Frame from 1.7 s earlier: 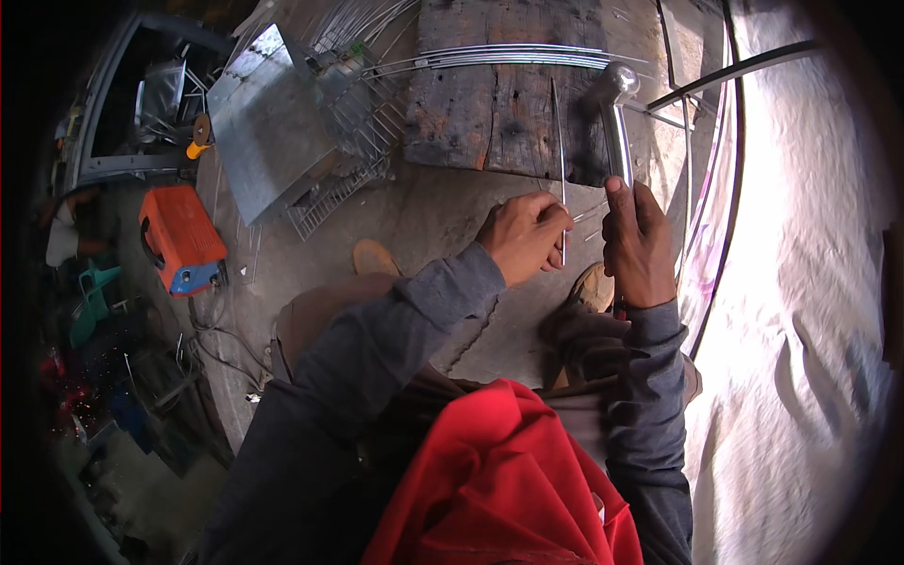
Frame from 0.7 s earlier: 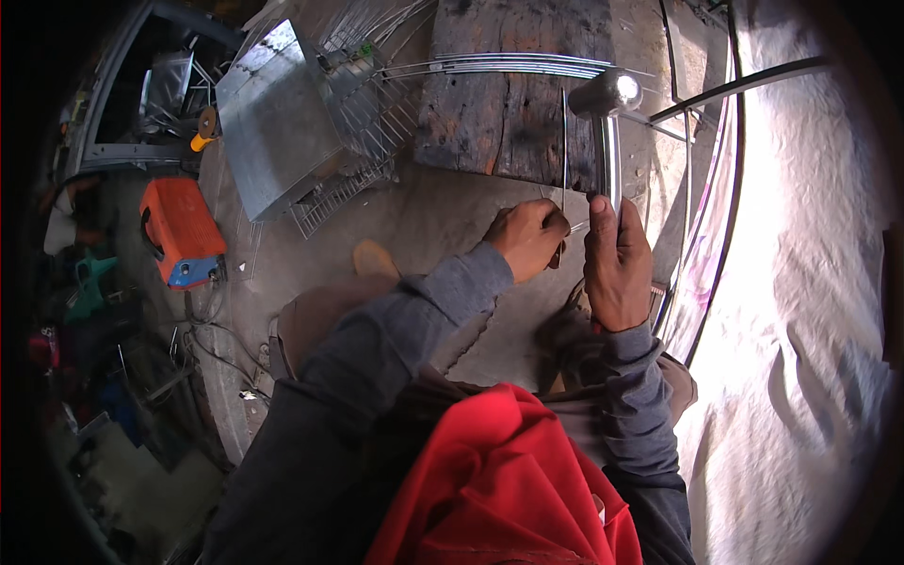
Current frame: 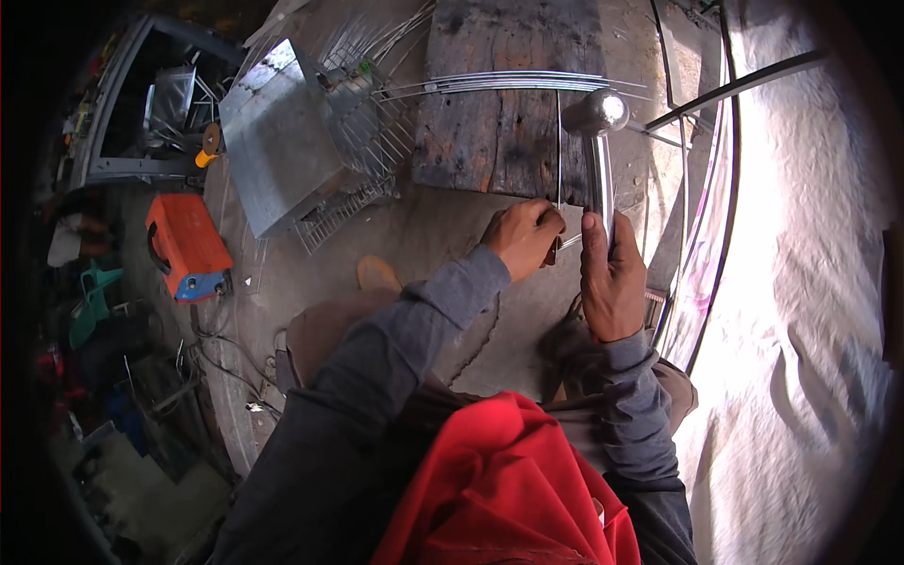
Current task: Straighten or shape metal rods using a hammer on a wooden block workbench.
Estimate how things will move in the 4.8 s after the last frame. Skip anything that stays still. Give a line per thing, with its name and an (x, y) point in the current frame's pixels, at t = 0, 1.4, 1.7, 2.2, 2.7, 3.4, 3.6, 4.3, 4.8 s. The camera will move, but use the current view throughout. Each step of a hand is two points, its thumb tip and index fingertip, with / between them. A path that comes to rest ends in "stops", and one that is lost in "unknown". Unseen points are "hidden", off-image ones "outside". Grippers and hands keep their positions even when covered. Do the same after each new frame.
steel ball-peen hammer: (602, 186) (618, 189) (620, 189) (620, 188) (612, 186) (609, 176) stops
thin metal rod: (559, 172) (574, 124) (573, 119) (577, 125) (573, 54) (530, 19) (538, 21) (507, 24) (507, 24)
left hand: (559, 214)/(554, 234) (562, 122)/(596, 137) (572, 120)/(598, 143) (579, 126)/(595, 154) (521, 128)/(508, 135) (459, 48)/(465, 28) (479, 57)/(482, 46) (437, 84)/(432, 77) (442, 92)/(438, 86)
right hand: (592, 221)/(592, 220) (610, 207)/(605, 234) (612, 207)/(606, 236) (612, 207)/(606, 236) (605, 208)/(605, 224) (601, 202)/(603, 217) stops

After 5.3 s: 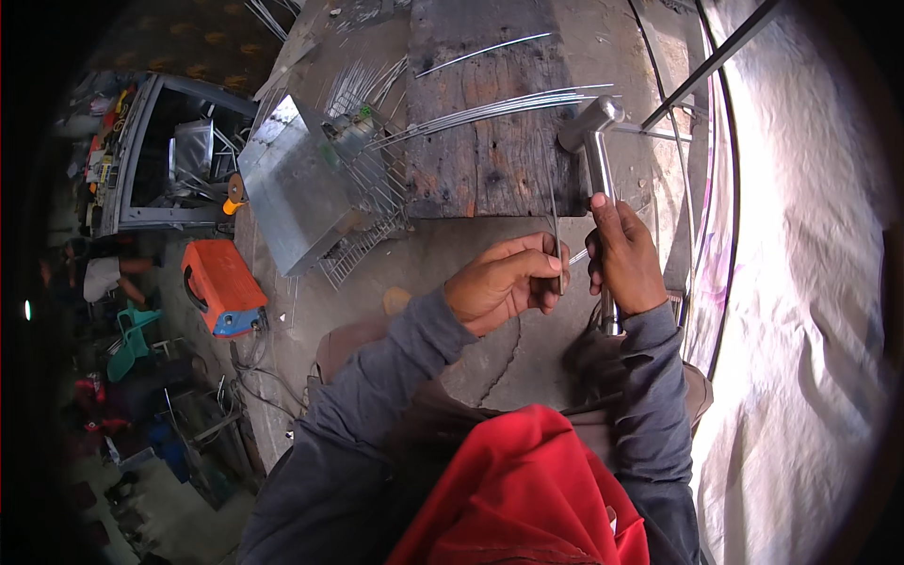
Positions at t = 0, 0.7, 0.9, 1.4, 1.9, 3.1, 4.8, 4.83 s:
steel ball-peen hammer: (602, 186) (597, 192) (594, 186) (592, 191) (592, 191) (572, 186) (574, 186) (578, 182)
thin metal rod: (555, 219) (546, 167) (546, 166) (546, 171) (548, 211) stops
left hand: (550, 258)/(559, 263) (522, 171)/(562, 180) (525, 169)/(564, 180) (539, 178)/(567, 196) (560, 267)/(553, 276) (553, 268)/(546, 275) (559, 267)/(554, 274) (559, 268)/(555, 274)
right hand: (600, 194)/(596, 234) (590, 205)/(589, 231) (589, 207)/(590, 232) (589, 206)/(592, 235) (585, 205)/(587, 235) (566, 215)/(576, 216) stops

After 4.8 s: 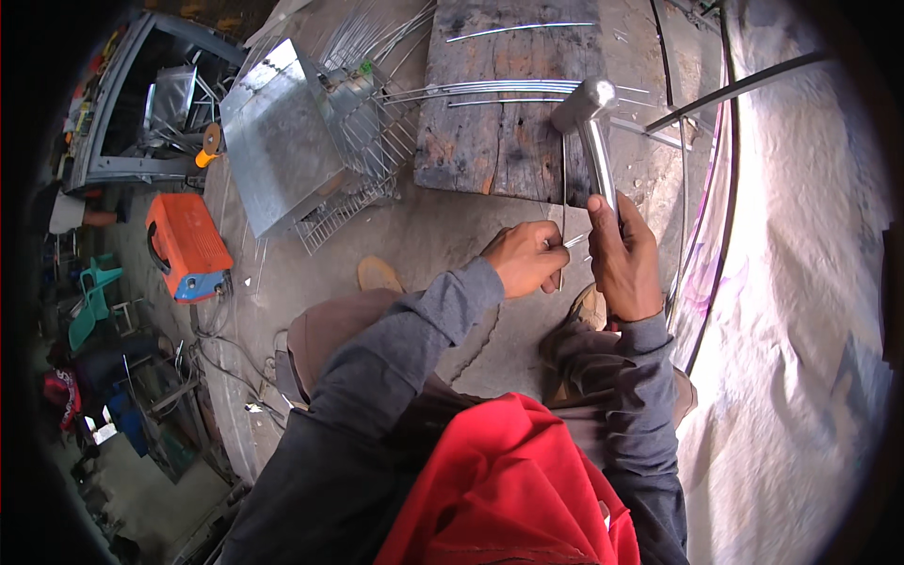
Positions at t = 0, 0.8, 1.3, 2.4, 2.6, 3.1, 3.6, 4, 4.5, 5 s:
steel ball-peen hammer: (602, 175) (602, 187) (602, 188) (602, 191) (611, 189) stops
thin metal rod: (564, 198) (564, 196) (560, 196) (557, 200) (563, 199) (572, 192) (589, 159) (591, 157) (588, 159) (568, 191)
left hand: (564, 257)/(556, 263) (565, 255)/(555, 264) (562, 257)/(553, 264) (559, 257)/(551, 265) (564, 257)/(557, 265) (568, 214)/(579, 233) (574, 156)/(605, 179) (573, 151)/(607, 173) (571, 155)/(600, 180) (571, 230)/(571, 203)
right hand: (591, 208)/(590, 207) (591, 222)/(594, 213) (593, 221)/(586, 226) (594, 227)/(593, 221) (599, 226)/(596, 223) (621, 204)/(608, 232) (614, 207)/(602, 227) stops

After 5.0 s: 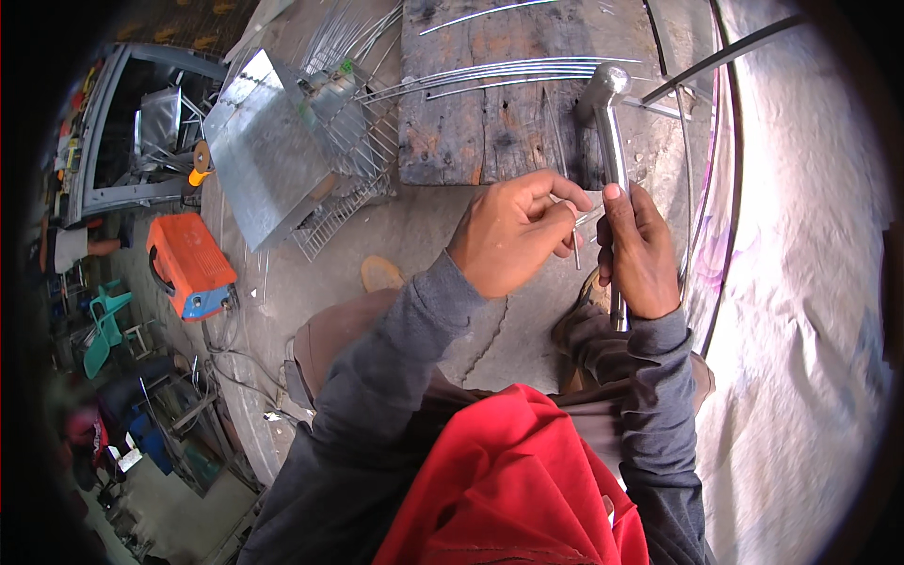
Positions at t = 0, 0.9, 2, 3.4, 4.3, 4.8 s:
steel ball-peen hammer: (614, 164) (612, 162) (616, 169) (644, 164) (618, 174) (613, 170)
thin metal rod: (565, 172) (538, 86) (562, 79) (561, 147) (430, 97) (494, 61)
left hand: (571, 214)/(569, 185) (538, 164)/(530, 157) (534, 77)/(586, 96) (536, 203)/(522, 199) (418, 59)/(402, 51) (523, 115)/(520, 113)
right hand: (615, 184)/(602, 205) (611, 184)/(598, 199) (614, 187)/(605, 208) (643, 187)/(624, 205) (616, 200)/(602, 202) (612, 196)/(599, 203)

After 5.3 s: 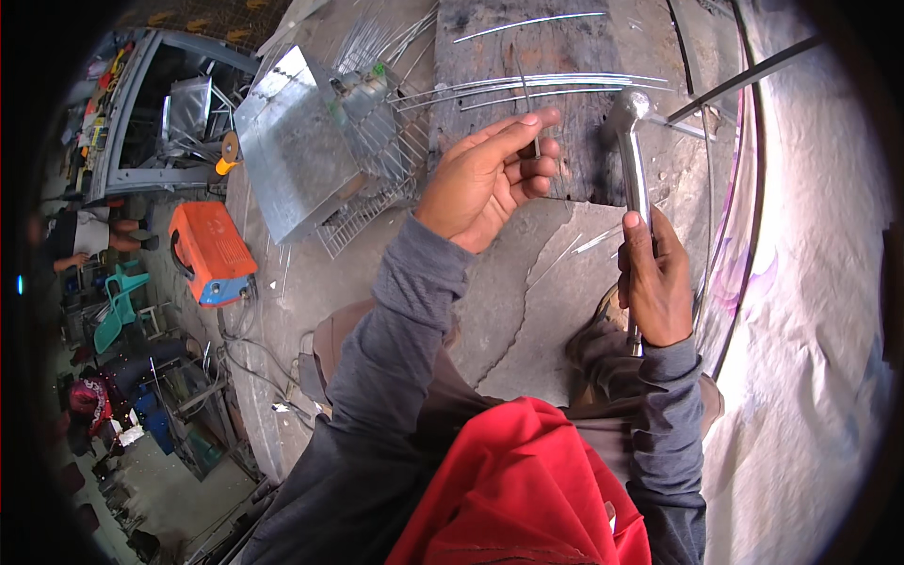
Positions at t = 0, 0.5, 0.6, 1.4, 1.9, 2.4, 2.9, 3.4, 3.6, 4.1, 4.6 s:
steel ball-peen hammer: (634, 186) (636, 188) (637, 188) (640, 189) (674, 177) (674, 175) (662, 166) (610, 193) (621, 192) (603, 206) (590, 214)
thin metal rod: (527, 99) (524, 72) (527, 71) (556, 102) (578, 166) (568, 156) stops
left hand: (526, 123)/(556, 122) (519, 82)/(539, 90) (523, 79)/(543, 87) (560, 136)/(579, 142) (547, 224)/(542, 225) (525, 206)/(514, 203) (525, 204)/(518, 203) (527, 203)/(513, 206) stops
right hand: (632, 214)/(620, 213) (635, 212)/(622, 225) (635, 213)/(625, 228) (641, 211)/(630, 232) (670, 212)/(654, 203) (663, 220)/(657, 191) (659, 202)/(642, 192) (609, 228)/(609, 218) (619, 232)/(615, 220) (606, 244)/(605, 232) (592, 259)/(599, 242)

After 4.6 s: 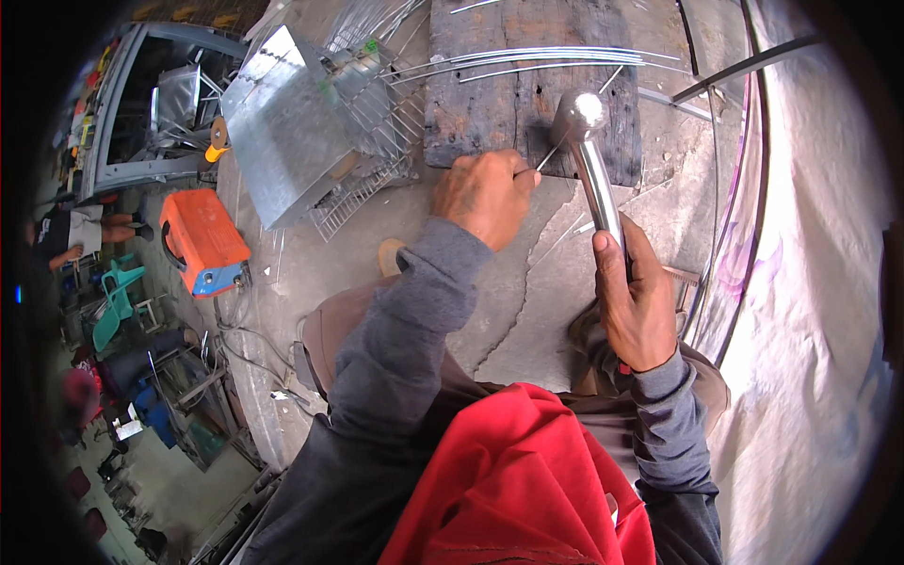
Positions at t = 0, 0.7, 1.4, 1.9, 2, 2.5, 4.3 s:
steel ball-peen hammer: (599, 195) (607, 193) (606, 192) (620, 187) (607, 189) (629, 178) (615, 188)
left hand: (535, 177)/(517, 181) (532, 178)/(518, 176) (530, 167)/(518, 165) (536, 167)/(520, 163) (534, 168)/(520, 166) (529, 177)/(513, 174) (534, 177)/(515, 175)
right hand: (601, 243)/(607, 225) (607, 238)/(611, 217) (607, 240)/(613, 222) (613, 240)/(623, 215) (605, 241)/(614, 218) (621, 222)/(624, 203) (610, 234)/(615, 210)

